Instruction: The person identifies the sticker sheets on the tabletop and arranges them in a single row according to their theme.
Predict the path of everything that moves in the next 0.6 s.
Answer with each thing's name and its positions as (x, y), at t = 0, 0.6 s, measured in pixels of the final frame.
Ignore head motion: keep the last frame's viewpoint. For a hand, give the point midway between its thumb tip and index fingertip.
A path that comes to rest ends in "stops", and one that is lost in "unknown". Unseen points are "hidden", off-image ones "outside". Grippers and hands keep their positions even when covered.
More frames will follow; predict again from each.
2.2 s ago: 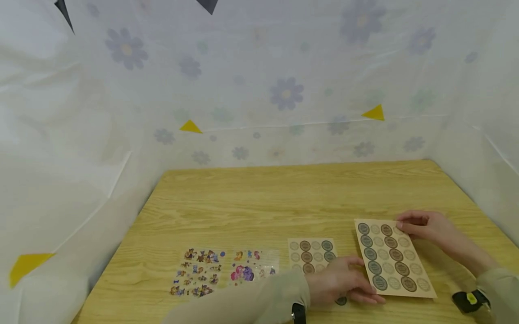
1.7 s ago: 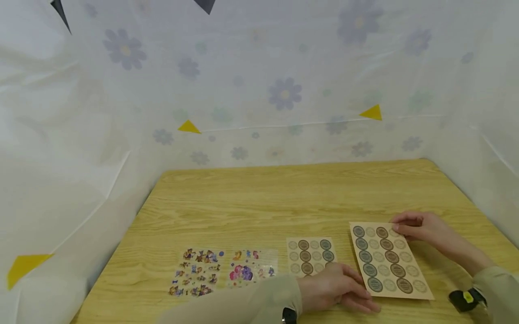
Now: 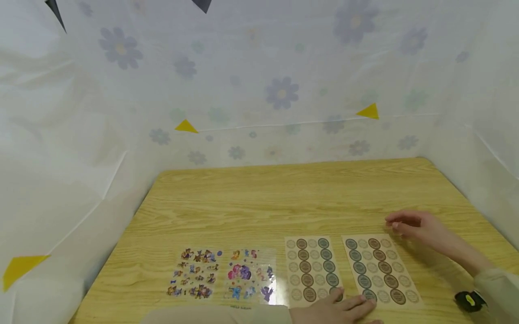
right hand: (391, 224) (388, 253)

